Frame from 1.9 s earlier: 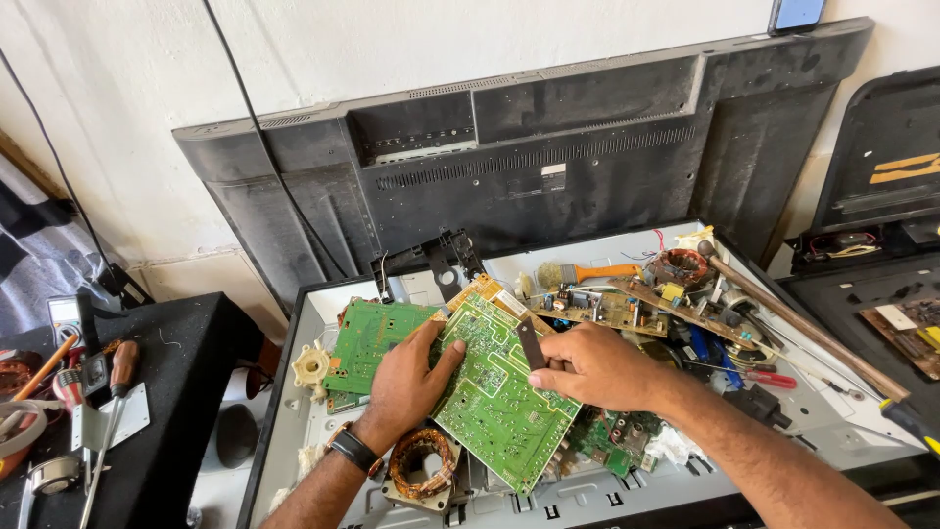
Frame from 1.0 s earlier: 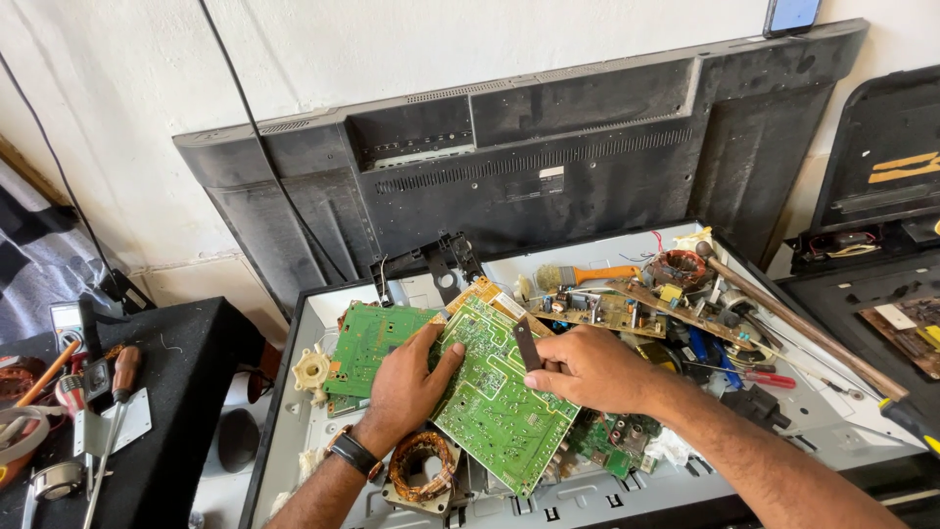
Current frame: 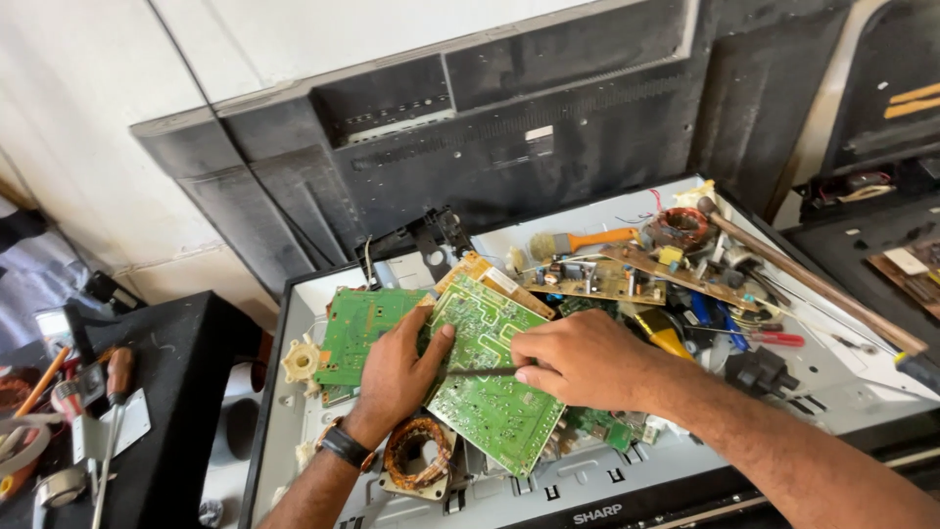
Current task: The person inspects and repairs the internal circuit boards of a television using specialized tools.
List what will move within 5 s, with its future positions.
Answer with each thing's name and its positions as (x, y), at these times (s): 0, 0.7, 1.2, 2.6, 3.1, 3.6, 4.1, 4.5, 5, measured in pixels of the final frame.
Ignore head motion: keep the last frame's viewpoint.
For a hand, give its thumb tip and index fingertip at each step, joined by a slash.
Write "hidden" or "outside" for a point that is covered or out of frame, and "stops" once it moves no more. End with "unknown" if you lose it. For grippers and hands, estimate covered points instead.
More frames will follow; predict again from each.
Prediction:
large green circuit board with white markings: (491, 376) (491, 376) (490, 377) (491, 377) (493, 375) (489, 379) (505, 390) (506, 387) (495, 390)
flat dark metal scraper blade: (488, 372) (486, 377) (483, 380) (483, 380) (485, 377) (480, 375) (486, 373) (502, 365) (525, 353)
left hand: (449, 328)/(434, 312) (453, 326)/(435, 308) (450, 328)/(433, 312) (448, 326)/(432, 316) (452, 326)/(438, 318) (445, 330)/(432, 321) (451, 346)/(444, 319) (485, 374)/(479, 363) (500, 383)/(498, 378)

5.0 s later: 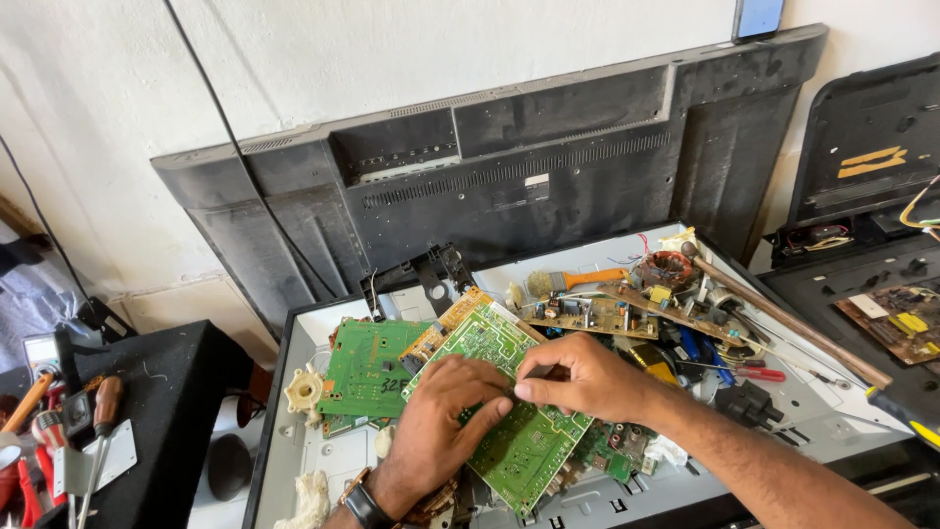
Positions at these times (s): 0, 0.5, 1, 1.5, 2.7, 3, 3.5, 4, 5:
flat dark metal scraper blade: (535, 376) (554, 373) (522, 391) (537, 393) (567, 365) (577, 357) (577, 362) (584, 350) (579, 363)
left hand: (513, 403)/(510, 399) (477, 379)/(445, 340) (472, 379)/(440, 343) (470, 380)/(441, 346) (466, 380)/(420, 343) (500, 414)/(444, 334) (503, 412)/(445, 330) stops
right hand: (518, 394)/(525, 399) (545, 361)/(563, 378) (522, 382)/(528, 402) (537, 392)/(551, 411) (555, 362)/(571, 384) (566, 362)/(560, 375) (567, 372)/(563, 383) (577, 358)/(567, 364) (571, 366)/(581, 385)

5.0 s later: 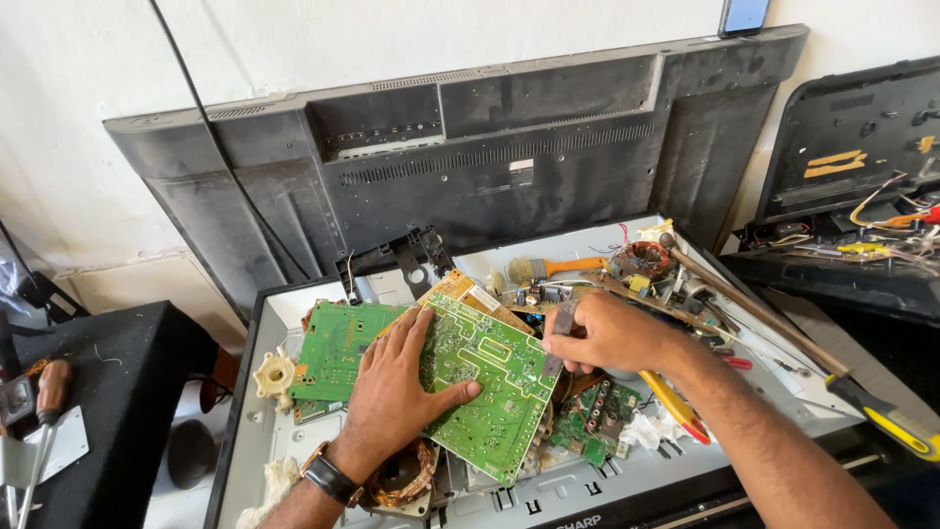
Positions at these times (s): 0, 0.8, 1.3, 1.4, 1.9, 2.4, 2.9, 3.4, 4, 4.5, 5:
right hand: (550, 345)/(559, 364) (542, 361)/(557, 375) (548, 357)/(549, 366) (547, 358)/(544, 363) (544, 368)/(542, 372) (548, 349)/(545, 357) (551, 360)/(544, 359) (549, 356)/(543, 356) (552, 368)/(538, 363) (551, 352)/(556, 365) (552, 347)/(558, 360)

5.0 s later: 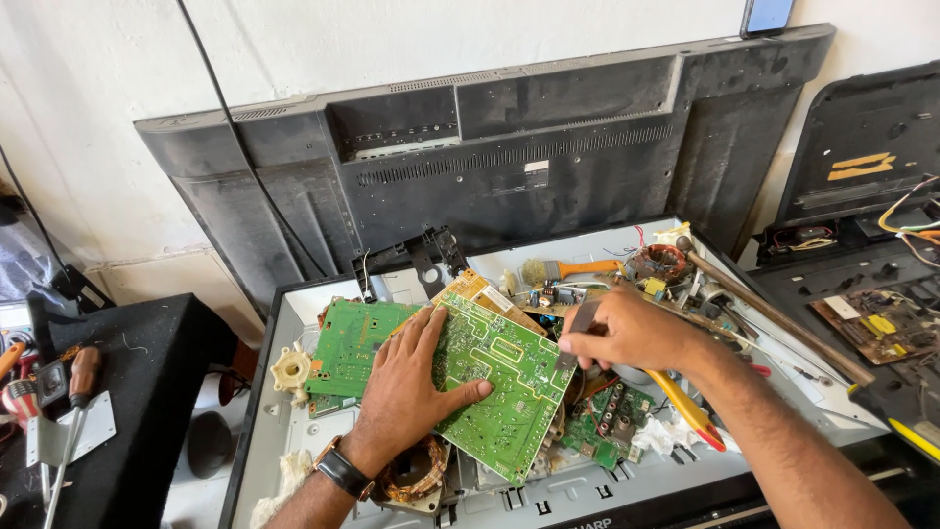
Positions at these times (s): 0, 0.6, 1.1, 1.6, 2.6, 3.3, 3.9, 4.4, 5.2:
flat dark metal scraper blade: (576, 336) (574, 337) (564, 355) (572, 341) (560, 359) (561, 358) (560, 365) (553, 369) (550, 372)
right hand: (565, 347)/(571, 360) (562, 348)/(566, 361) (553, 369)/(564, 379) (563, 351)/(572, 364) (548, 371)/(563, 385) (550, 369)/(565, 382) (545, 376)/(561, 392) (542, 376)/(560, 390) (539, 377)/(587, 381)

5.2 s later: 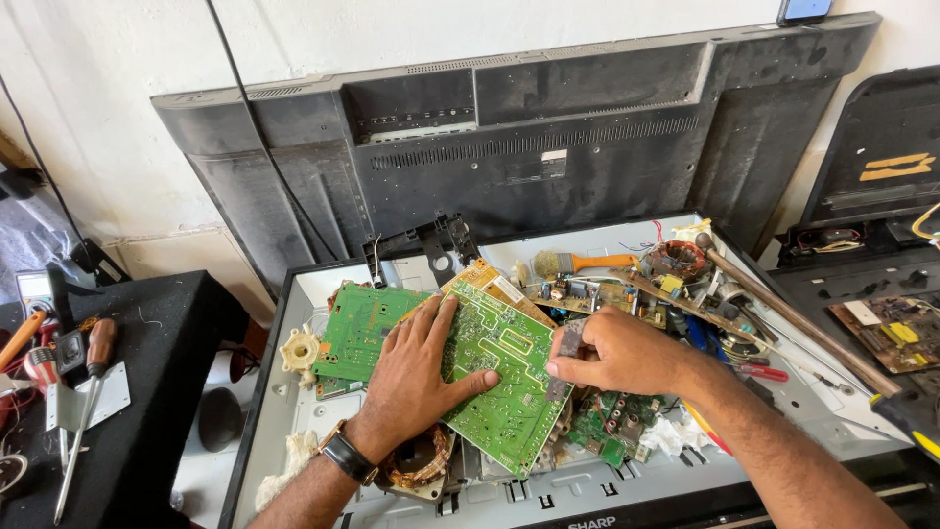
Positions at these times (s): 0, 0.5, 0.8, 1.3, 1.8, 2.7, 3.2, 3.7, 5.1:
right hand: (552, 369)/(601, 375) (547, 371)/(608, 373) (546, 371)/(609, 367) (545, 370)/(609, 369) (544, 373)/(603, 378) (543, 374)/(603, 378) (545, 370)/(606, 373) (548, 370)/(591, 391) outside

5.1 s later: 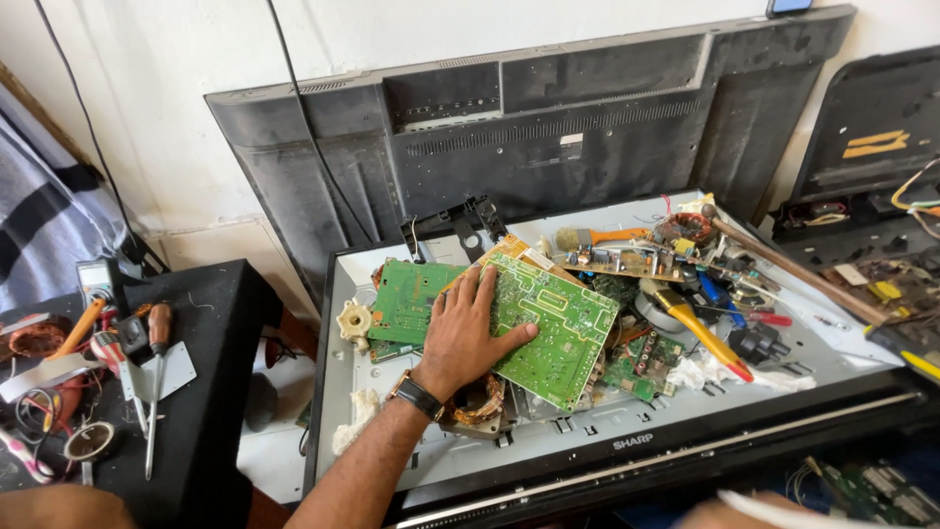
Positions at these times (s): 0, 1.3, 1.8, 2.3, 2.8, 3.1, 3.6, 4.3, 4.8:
right hand: (797, 519)/(775, 504) (591, 313)/(600, 337) (592, 312)/(585, 322) (594, 305)/(594, 328) (593, 309)/(591, 326) (591, 301)/(585, 313) (595, 310)/(594, 327) stops

